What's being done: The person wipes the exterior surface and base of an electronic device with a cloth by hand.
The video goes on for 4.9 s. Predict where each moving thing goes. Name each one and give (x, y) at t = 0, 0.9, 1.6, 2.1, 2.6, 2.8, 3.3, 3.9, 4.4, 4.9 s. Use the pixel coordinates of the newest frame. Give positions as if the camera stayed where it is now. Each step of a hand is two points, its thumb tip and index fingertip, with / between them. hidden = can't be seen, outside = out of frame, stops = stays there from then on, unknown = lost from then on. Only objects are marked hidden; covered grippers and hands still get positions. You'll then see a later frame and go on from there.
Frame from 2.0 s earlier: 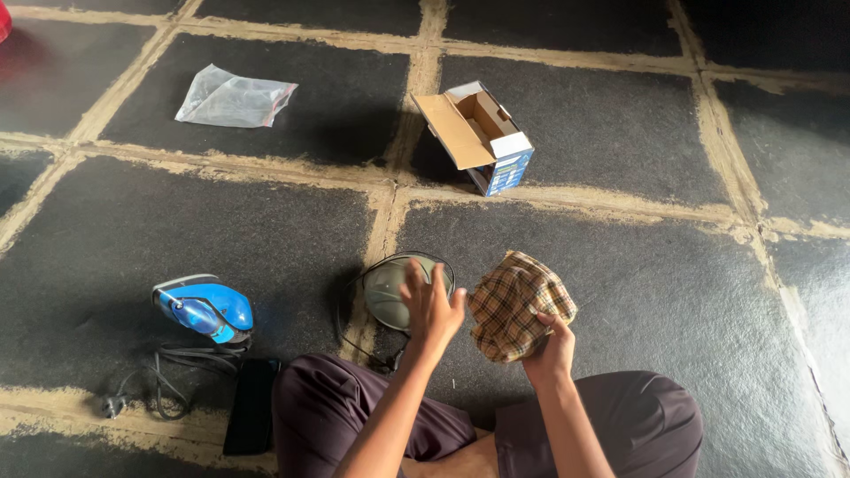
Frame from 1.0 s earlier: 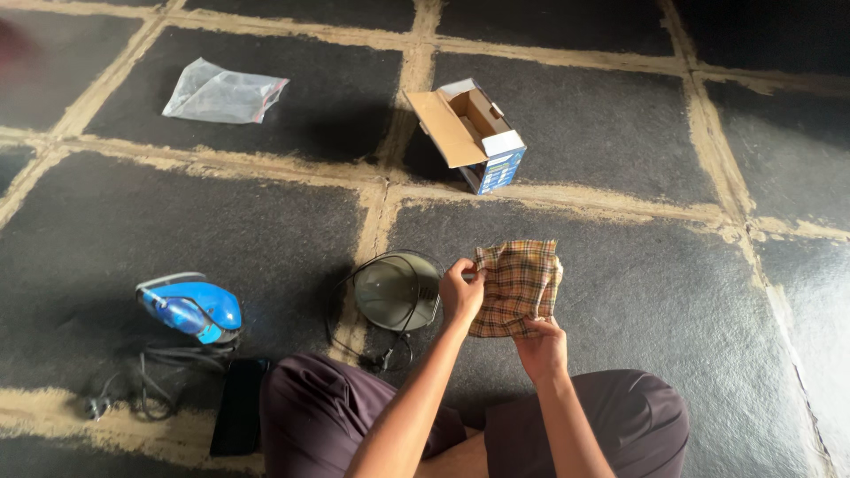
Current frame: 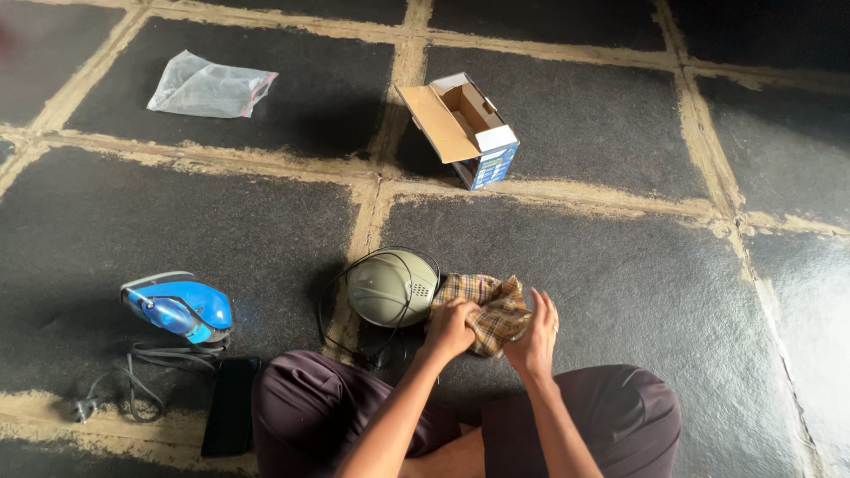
yellow plaid cloth: (489, 311) (474, 350) (479, 335) (476, 299) (478, 304) (478, 315) (478, 301) (494, 331) (481, 330) (514, 310)
left hand: (467, 327)/(476, 310) (443, 341)/(437, 362) (454, 352)/(454, 326) (474, 330)/(464, 294) (484, 341)/(465, 286) (475, 371)/(460, 295) (463, 339)/(472, 308) (479, 327)/(477, 300) (475, 302)/(447, 290) (377, 287)/(369, 285)
right hand: (504, 335)/(535, 290) (504, 353)/(501, 328) (472, 381)/(470, 339) (473, 340)/(475, 298) (481, 369)/(485, 285) (493, 380)/(488, 295) (502, 347)/(478, 303) (498, 312)/(503, 299) (488, 327)/(486, 312) (524, 314)/(523, 300)

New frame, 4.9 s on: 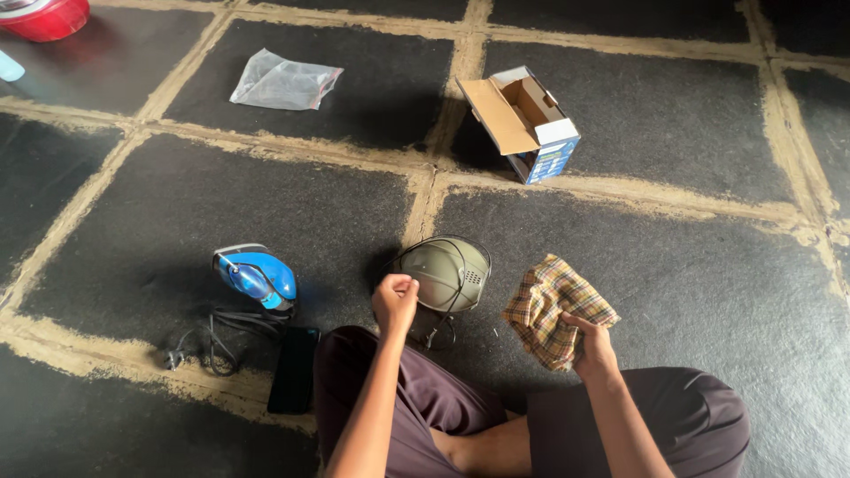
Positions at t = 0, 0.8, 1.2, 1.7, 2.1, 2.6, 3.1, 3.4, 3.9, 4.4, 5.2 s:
yellow plaid cloth: (556, 311) (578, 309) (583, 309) (585, 309) (586, 308) (584, 279) (521, 258) (526, 246) (524, 237) (513, 245) (521, 237)
olive-green round corded device: (445, 274) (479, 278) (492, 274) (507, 272) stops
left hand: (416, 280)/(409, 277) (465, 300)/(436, 297) (493, 310)/(443, 291) (481, 307)/(475, 310) (441, 270)/(427, 264) (510, 294)/(477, 254) (502, 285)/(478, 258) (509, 295)/(481, 258) (509, 291)/(476, 251) (505, 287)/(479, 254) (511, 293)/(476, 252)
right hand: (567, 315)/(566, 301) (584, 317)/(593, 304) (589, 317)/(600, 307) (589, 317)/(601, 307) (589, 317)/(602, 308) (586, 294)/(600, 275) (519, 283)/(503, 243) (500, 262)/(505, 232) (491, 240)/(503, 218) (482, 258)/(484, 231) (491, 239)/(500, 219)

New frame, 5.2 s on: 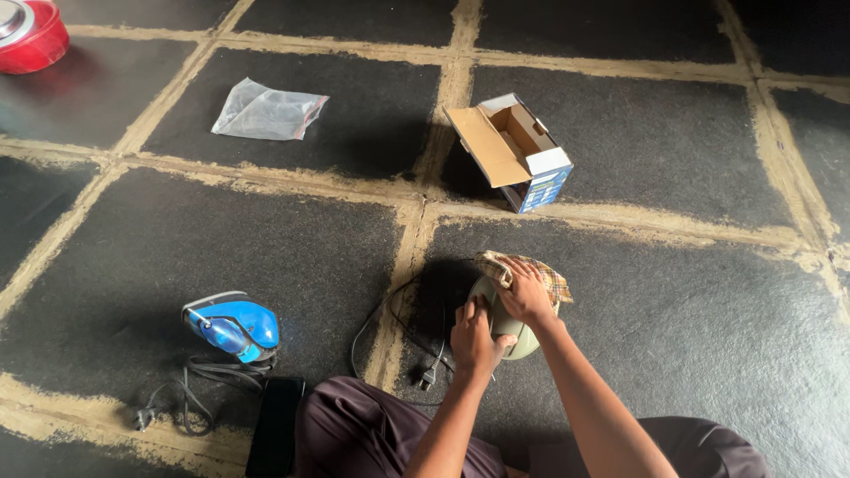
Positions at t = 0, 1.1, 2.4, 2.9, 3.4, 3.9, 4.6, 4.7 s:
yellow plaid cloth: (525, 276) (530, 281) (531, 289) (550, 311) (537, 339) (539, 287) (514, 280) (515, 286)
right hand: (493, 279)/(501, 256) (526, 283)/(529, 283) (530, 299)/(538, 280) (551, 307)/(545, 301) (534, 337)/(537, 331) (507, 295)/(515, 267) (494, 309)/(473, 278) (497, 318)/(476, 282)

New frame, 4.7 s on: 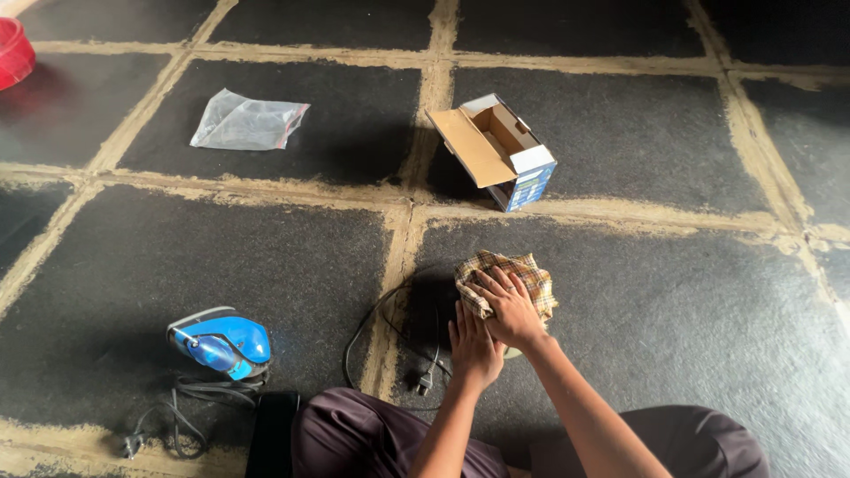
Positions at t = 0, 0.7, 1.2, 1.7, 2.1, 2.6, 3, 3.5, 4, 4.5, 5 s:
yellow plaid cloth: (507, 283) (516, 276) (525, 285) (521, 278) (527, 285) (521, 319) (517, 297) (523, 284) stops
left hand: (506, 327)/(471, 297) (509, 334)/(471, 296) (508, 333)/(468, 298) (510, 337)/(468, 298) (507, 338)/(467, 296) (491, 331)/(471, 297) (500, 332)/(469, 298) (507, 338)/(469, 296) (500, 337)/(468, 294) (557, 369)/(541, 331) (481, 420)/(483, 401)
right hand: (491, 316)/(469, 281) (493, 293)/(482, 261) (499, 312)/(498, 268) (495, 293)/(504, 264) (520, 291)/(531, 273) (506, 356)/(492, 311) (503, 328)/(484, 286) (499, 295)/(504, 274) (509, 293)/(516, 274) (499, 309)/(499, 264) (499, 307)/(490, 268)

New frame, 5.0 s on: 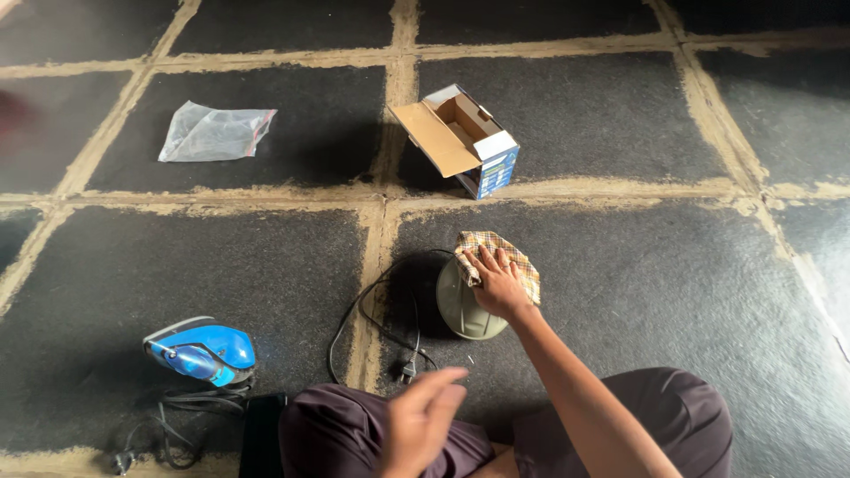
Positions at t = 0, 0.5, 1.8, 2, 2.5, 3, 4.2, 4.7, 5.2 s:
yellow plaid cloth: (498, 264) (505, 260) (503, 275) (505, 279) (507, 274) (510, 277) (508, 271) (502, 273) (504, 253)
left hand: (458, 393)/(460, 375) (274, 422)/(228, 422) (297, 397)/(295, 389) (405, 360)/(403, 347) (479, 314)/(454, 282) (474, 320)/(454, 281) (474, 316)/(463, 296) (471, 312)/(459, 295) (470, 309)/(461, 291)
right hand: (478, 287)/(466, 250) (488, 264)/(492, 245) (488, 309)/(473, 265) (491, 310)/(475, 267) (500, 305)/(478, 265) (500, 307)/(487, 266) (493, 294)/(484, 257) (495, 299)/(473, 264) (490, 272)/(478, 243)

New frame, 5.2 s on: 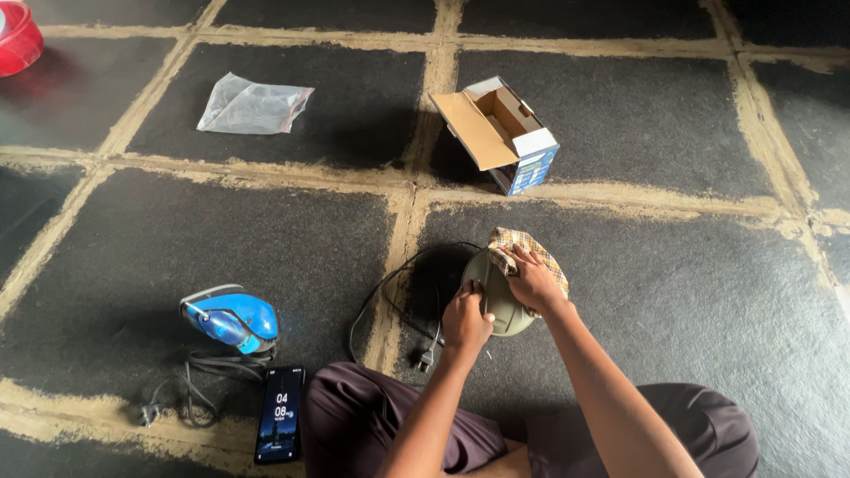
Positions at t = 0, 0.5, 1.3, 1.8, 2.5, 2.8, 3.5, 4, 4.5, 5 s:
yellow plaid cloth: (527, 259) (509, 261) (512, 265) (524, 258) (541, 296) (538, 307) (532, 273) (520, 276) (518, 285) (531, 264)
left hand: (489, 313)/(481, 293) (490, 317)/(476, 284) (487, 314)/(476, 303) (489, 314)/(477, 290) (488, 320)/(474, 287) (485, 313)/(474, 282) (480, 323)/(473, 291) (475, 332)/(476, 294) (470, 333)/(470, 312) (476, 336)/(475, 292)
right hand: (512, 277)/(501, 246) (488, 279)/(475, 256) (500, 298)/(478, 260) (506, 264)/(509, 247) (535, 300)/(536, 300) (526, 322)/(532, 303) (510, 290)/(513, 253) (485, 304)/(472, 272) (481, 334)/(477, 284) (487, 284)/(501, 250)

